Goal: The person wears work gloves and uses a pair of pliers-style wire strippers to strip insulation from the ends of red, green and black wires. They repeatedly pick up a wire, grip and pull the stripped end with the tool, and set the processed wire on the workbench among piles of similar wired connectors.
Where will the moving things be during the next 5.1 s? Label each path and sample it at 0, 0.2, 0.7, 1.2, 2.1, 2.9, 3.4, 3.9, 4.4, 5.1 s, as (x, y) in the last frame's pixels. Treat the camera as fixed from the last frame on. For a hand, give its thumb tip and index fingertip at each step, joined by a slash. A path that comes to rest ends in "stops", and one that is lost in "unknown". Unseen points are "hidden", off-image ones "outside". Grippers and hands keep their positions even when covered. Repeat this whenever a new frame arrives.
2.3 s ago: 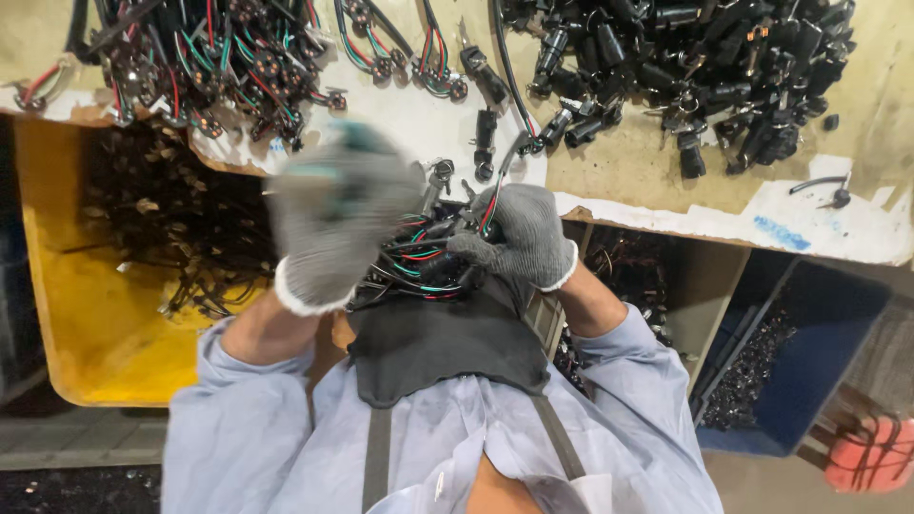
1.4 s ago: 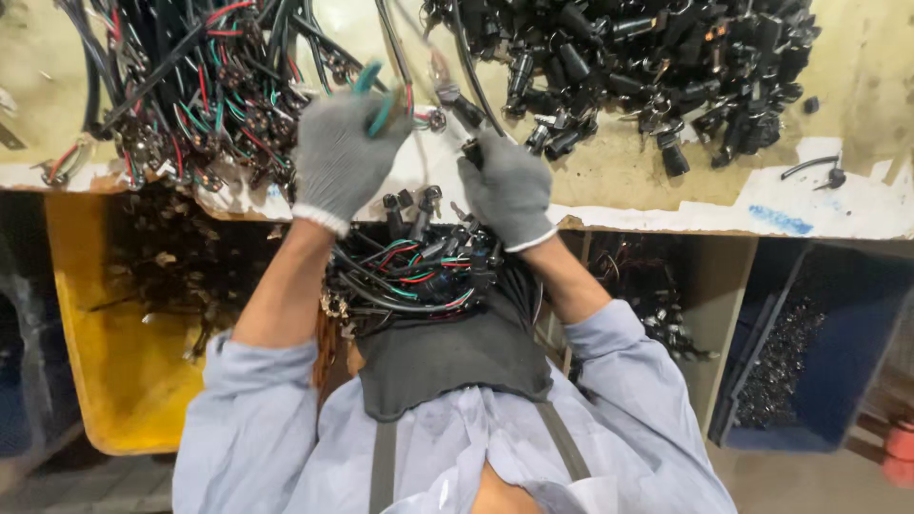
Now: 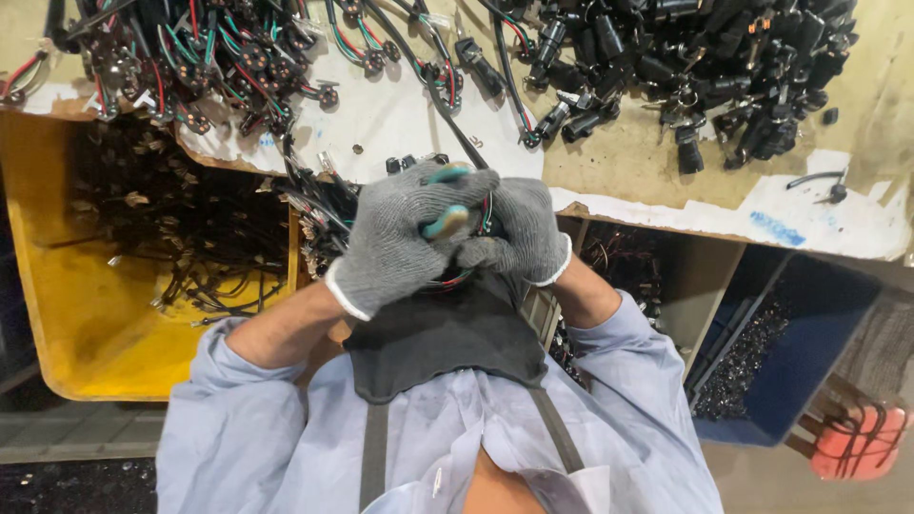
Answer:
teal-handled pliers: (446, 200) (249, 235) (470, 79) (387, 114) (262, 147) (418, 93) (399, 97) (370, 118) (430, 160) (493, 408)
black cable with colored wires: (438, 57) (438, 57) (420, 55) (413, 54) (479, 159) hidden hidden hidden hidden hidden
black cable with colored wires: hidden hidden hidden hidden (391, 38) (391, 38) (392, 51) (473, 85) (496, 147) (401, 226)
black key switch barrel: (553, 119) (553, 119) (553, 119) (553, 119) (553, 119) (578, 115) (595, 112) (512, 200) (492, 219) hidden
left hand: (467, 219)/(476, 182) (421, 279)/(426, 253) (496, 115)/(456, 116) (399, 144)/(383, 133) (431, 223)/(428, 217) (450, 124)/(419, 113) (419, 127)/(398, 102) (435, 144)/(440, 96) (468, 207)/(478, 168) (496, 389)/(514, 358)
right hand: (458, 268)/(459, 189) (441, 267)/(461, 232) (453, 319)/(456, 264) (492, 93)/(511, 71) (437, 253)/(460, 214) (543, 146)/(528, 118) (555, 96)/(594, 84) (468, 208)/(500, 176) (464, 267)/(477, 196) (440, 297)/(433, 271)

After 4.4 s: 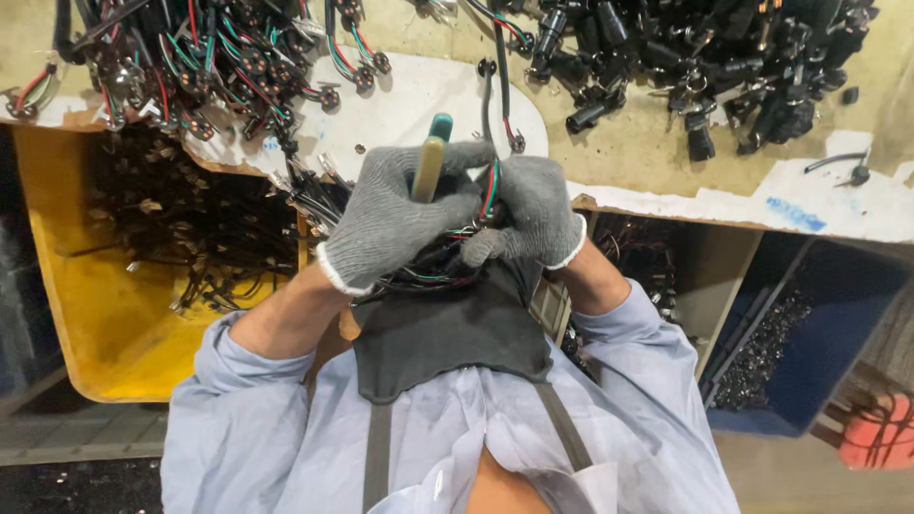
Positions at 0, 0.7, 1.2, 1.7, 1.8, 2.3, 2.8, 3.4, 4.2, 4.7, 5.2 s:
teal-handled pliers: (431, 157) (500, 404) (464, 113) (364, 85) (371, 92) (429, 118) (452, 171) (521, 352) (416, 87) (333, 75) (447, 187)
black cable with colored wires: (488, 143) (402, 225) hidden hidden hidden hidden hidden hidden hidden hidden hidden
black cable with colored wires: (506, 89) (506, 89) (477, 100) (457, 108) (451, 102) (471, 70) (505, 137) (397, 188) hidden hidden hidden
black cable with colored wires: hidden hidden hidden hidden hidden hidden hidden hidden hidden (401, 57) (473, 136)
black key switch barrel: (588, 114) (588, 114) (588, 114) (560, 150) (554, 157) (522, 196) (494, 226) hidden hidden hidden hidden
black key switch barrel: hidden hidden hidden hidden hidden hidden hidden hidden hidden (520, 173) (498, 228)
left hand: (470, 203)/(479, 164) (503, 385)/(520, 353) (485, 154)/(456, 148) (395, 141)/(393, 124) (404, 135)/(401, 125) (429, 132)/(432, 119) (479, 209)/(496, 174) (521, 321)/(534, 309) (441, 118)/(420, 79) (406, 128)/(408, 91) (482, 213)/(487, 168)
right hand: (469, 264)/(480, 192) (447, 294)/(439, 268) (525, 226)/(538, 198) (566, 111)/(596, 82) (593, 117)/(617, 100) (487, 200)/(511, 170) (465, 262)/(469, 175) (447, 279)/(433, 244) (528, 8)/outside (485, 175)/(512, 153) (477, 275)/(491, 189)

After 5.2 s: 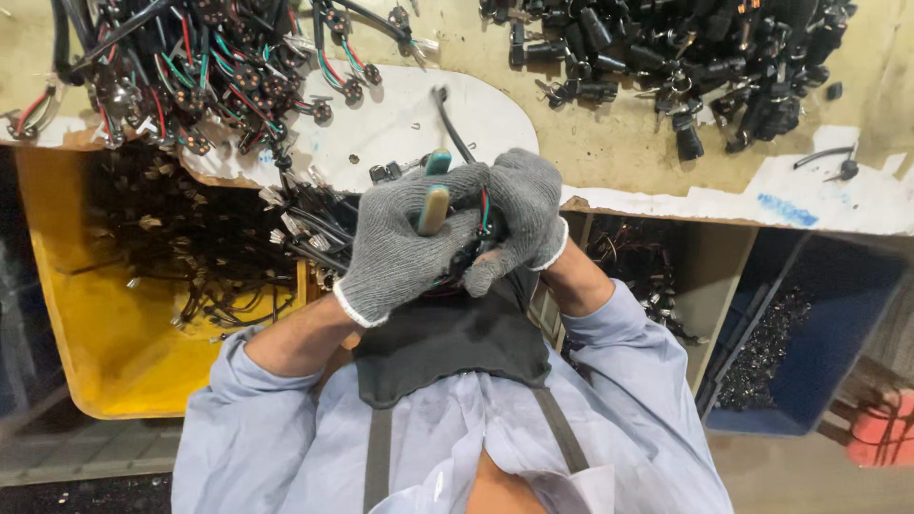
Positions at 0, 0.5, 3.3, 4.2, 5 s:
teal-handled pliers: (436, 193) (366, 252) hidden (355, 87) (426, 144)
black cable with colored wires: (460, 143) (439, 135) hidden hidden hidden
bunch of wired connectors: hidden hidden (456, 54) (420, 49) (420, 49)
left hand: (472, 217)/(474, 173) (440, 324)/(449, 313) unknown
right hand: (469, 279)/(481, 194) (444, 262)/(451, 236) outside unknown

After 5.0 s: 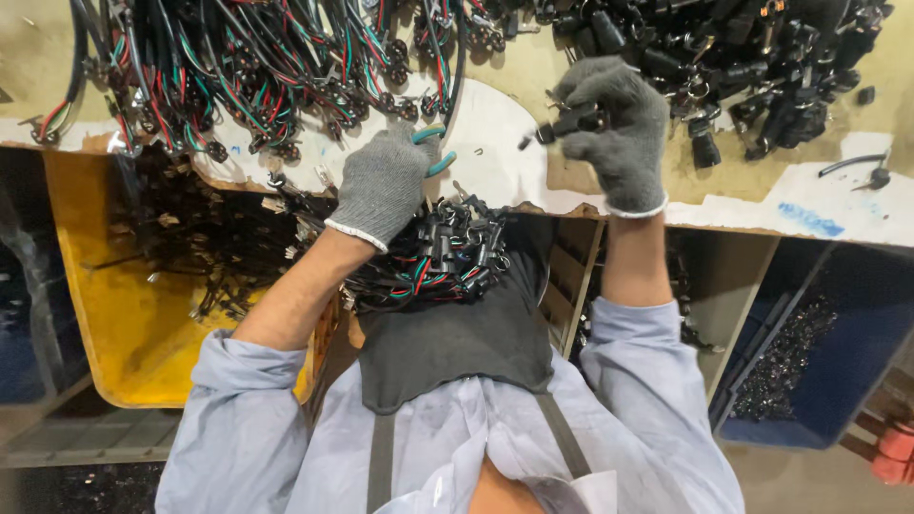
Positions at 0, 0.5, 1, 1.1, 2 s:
teal-handled pliers: (433, 148) (460, 156) (431, 185) (447, 190) (423, 66)
black cable with colored wires: (458, 69) (465, 85) (499, 145) (502, 141) hidden
black key switch barrel: (571, 124) (538, 210) (499, 229) (493, 235) hidden
left hand: (438, 163)/(428, 149) (445, 161)/(449, 144) (470, 218)/(482, 179) (481, 225)/(489, 189) (458, 107)/(423, 106)
right hand: (547, 139)/(569, 98) (525, 204)/(521, 205) (468, 253)/(484, 198) (467, 264)/(476, 194) (449, 333)/(435, 269)

